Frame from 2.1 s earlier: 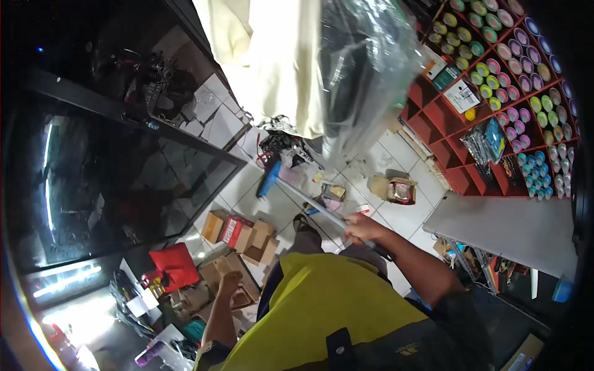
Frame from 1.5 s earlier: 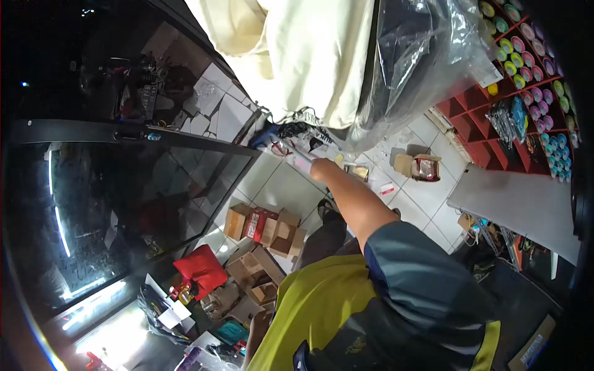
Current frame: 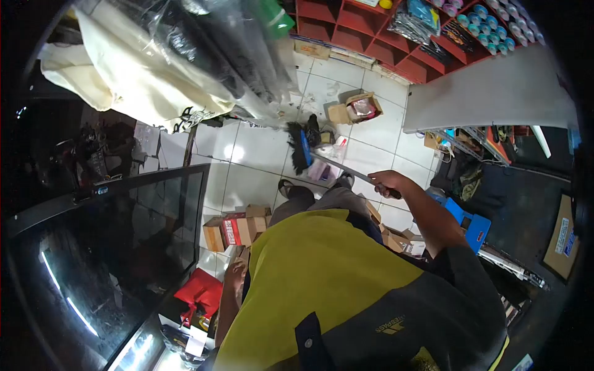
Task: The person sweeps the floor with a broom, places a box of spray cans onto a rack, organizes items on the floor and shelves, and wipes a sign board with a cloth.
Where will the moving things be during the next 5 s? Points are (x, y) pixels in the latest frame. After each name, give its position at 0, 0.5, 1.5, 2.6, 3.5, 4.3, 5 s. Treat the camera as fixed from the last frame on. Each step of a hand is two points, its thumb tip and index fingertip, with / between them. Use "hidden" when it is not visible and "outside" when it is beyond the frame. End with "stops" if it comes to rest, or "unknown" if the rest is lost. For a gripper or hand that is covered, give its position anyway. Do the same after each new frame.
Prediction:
blue broom with grey handle: (329, 162) (347, 120) (326, 86) (298, 114) (286, 126) (318, 114) (308, 113)
bunch of plastic-covered clothes on hangers: (218, 56) (218, 56) (218, 56) (158, 124) (170, 107) (183, 100) (200, 88)
red and black card package: hidden hidden hidden (255, 90) hidden (275, 90) (282, 97)
crumpled black plastic bag: (313, 131) (324, 117) stops
pink paper: (318, 171) (335, 163) stops
left hand: (245, 268)/(243, 263) (272, 268)/(271, 264) (322, 115)/(319, 106) (223, 111)/(219, 108) (220, 107)/(217, 105) (226, 106)/(223, 103) (231, 105)/(228, 100)
right hand: (370, 181)/(364, 178) (378, 151)/(369, 143) (369, 139)/(364, 134) (346, 169)/(345, 171) (339, 160)/(341, 160) (374, 149)/(379, 152) (360, 144)/(363, 148)

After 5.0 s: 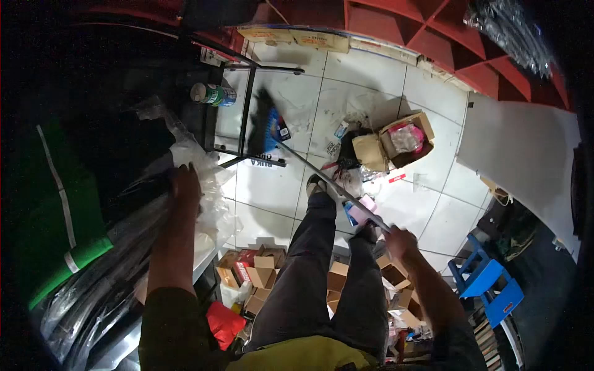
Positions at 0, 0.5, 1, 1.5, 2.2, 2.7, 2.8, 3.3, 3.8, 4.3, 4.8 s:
blue broom with grey handle: (316, 171) (314, 156) (312, 134) (327, 146) (325, 145) (329, 143) (325, 144) (320, 143) (314, 147) stops
green spray can: (207, 94) (207, 94) (207, 94) (207, 90) (258, 79) (253, 14) (250, 13) (246, 8) hidden hidden hidden
blue spray can with yellow cap: (228, 96) (228, 96) (228, 96) (228, 96) (228, 96) (228, 96) (228, 96) (228, 96) (227, 95) (225, 94) (235, 84)
bunch of plastic-covered clothes on hangers: (116, 260) (129, 245) (136, 162) stops
red and black card package: (281, 130) (310, 137) stops
left hand: (195, 185)/(190, 176) (205, 181)/(201, 178) (213, 150)/(204, 149) (214, 96)/(196, 87) (259, 85)/(239, 79) (247, 18)/(236, 12) (245, 18)/(235, 14) (243, 13)/(238, 12) (247, 26)/(246, 27) (223, 89)/(211, 93) (242, 84)/(217, 81)
right hand: (388, 232)/(392, 236) (397, 230)/(402, 232) (394, 206)/(399, 208) (404, 232)/(409, 237) (399, 237)/(401, 237) (409, 218)/(415, 222) (405, 217)/(411, 221) (393, 220)/(398, 225) (384, 223)/(391, 226) stops

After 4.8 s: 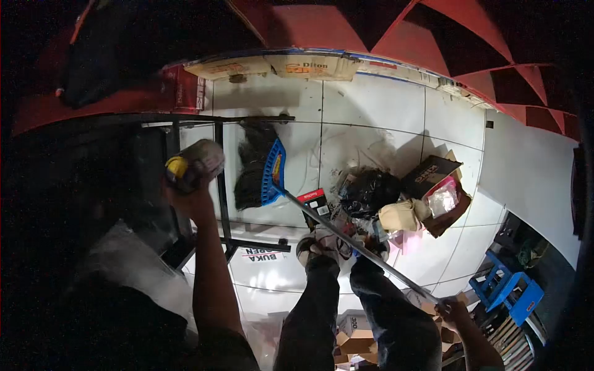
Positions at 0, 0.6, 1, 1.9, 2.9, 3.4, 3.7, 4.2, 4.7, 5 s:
blue broom with grey handle: (332, 227) (330, 241) (323, 232) (367, 270) (252, 343) (371, 258) (333, 257) (316, 229) (391, 253) (410, 258)
blue spray can with yellow cap: (195, 163) (214, 41) (207, 16) hidden hidden hidden hidden hidden hidden hidden
left hand: (206, 169)/(165, 171) (212, 32)/(181, 14) (217, 19)/(218, 12) (260, 228)/(255, 229) (293, 305)/(291, 305) (296, 315)/(291, 315) (298, 320)/(294, 319) (303, 325)/(298, 324) (318, 323)/(315, 321) (326, 331)/(323, 329)
right hand: (437, 311)/(439, 308) (433, 319)/(437, 320) (428, 307)/(431, 307) (461, 350)/(464, 348) outside (478, 348)/(481, 346) (459, 294)/(466, 291) (435, 262)/(442, 256) (464, 326)/(468, 322) (490, 349)/(491, 348)

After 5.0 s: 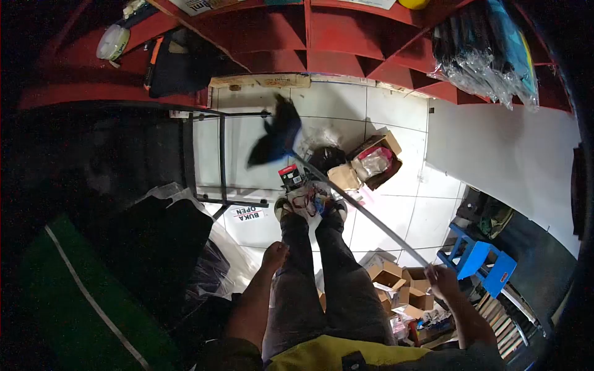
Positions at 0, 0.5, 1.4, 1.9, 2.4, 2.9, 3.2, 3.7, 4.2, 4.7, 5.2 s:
blue broom with grey handle: (336, 188) (297, 117) (359, 181) (359, 150) (364, 196) (343, 240) (354, 291) (262, 328) (311, 313) (406, 276) (406, 248)
white BUKA OPEN sign: (247, 213) (247, 213) (247, 213) (247, 213) (247, 213) (247, 213) (247, 213) (247, 213) (247, 213) (247, 213) (318, 221)
crumpled black plastic bag: (327, 160) (327, 160) (327, 160) (327, 160) (324, 175) stops
left hand: (287, 246)/(286, 249) (281, 246)/(279, 247) (283, 250)/(283, 250) (284, 250)/(284, 251) (283, 252)/(283, 255) (311, 277)/(307, 272) (285, 321)/(283, 315) (232, 359)/(233, 357) (243, 333)/(242, 329) (305, 256)/(301, 249) (311, 225)/(310, 219)
right hand: (427, 272)/(432, 276) (388, 165)/(389, 164) (444, 251)/(447, 249) (437, 217)/(440, 219) (436, 297)/(433, 275) (403, 302)/(396, 278) (398, 347)/(396, 326) (311, 349)/(302, 338) (354, 357)/(352, 343) (407, 360)/(407, 362) (422, 306)/(423, 307)

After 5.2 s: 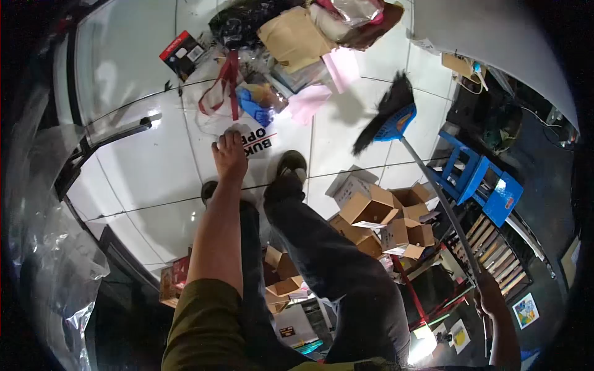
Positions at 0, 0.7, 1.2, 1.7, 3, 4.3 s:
blue broom with grey handle: (427, 174) (438, 283) (295, 370) outside (495, 231) (536, 253)
white BUKA OPEN sign: (252, 141) (286, 315) hidden outside hidden hidden
left hand: (239, 149)/(235, 138) (307, 345)/(226, 277) unknown
right hand: (476, 278)/(472, 276) (439, 358)/(442, 335) outside outside/(408, 370) (462, 298)/(460, 279) (522, 281)/(521, 278)

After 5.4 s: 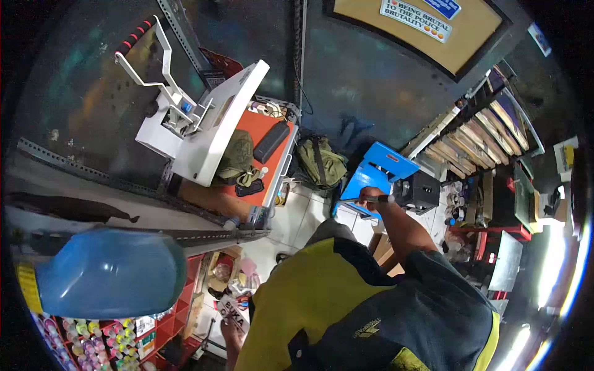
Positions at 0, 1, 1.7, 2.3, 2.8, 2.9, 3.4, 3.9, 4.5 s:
blue broom with grey handle: (351, 201) (358, 183) (359, 194) (331, 198) (331, 181) (329, 180) (328, 188) (330, 190) (306, 246)
white BUKA OPEN sign: (233, 313) (303, 320) (271, 316) (270, 304) (290, 318) (290, 317) (285, 313) (288, 314) (295, 348)
left hand: (228, 315)/(230, 316) (300, 321)/(299, 323) (278, 327)/(269, 322) (275, 309)/(268, 307) (300, 324)/(293, 323) (300, 323)/(293, 323) (293, 319)/(286, 317) (297, 319)/(289, 318) (303, 351)/(295, 351)
right hand: (360, 193)/(359, 198) (381, 193)/(380, 195) (390, 179)/(391, 175) (360, 169)/(359, 168) (341, 154)/(341, 152) (338, 154)/(338, 152) (348, 145)/(348, 143) (353, 154)/(352, 151) (322, 232)/(323, 229)

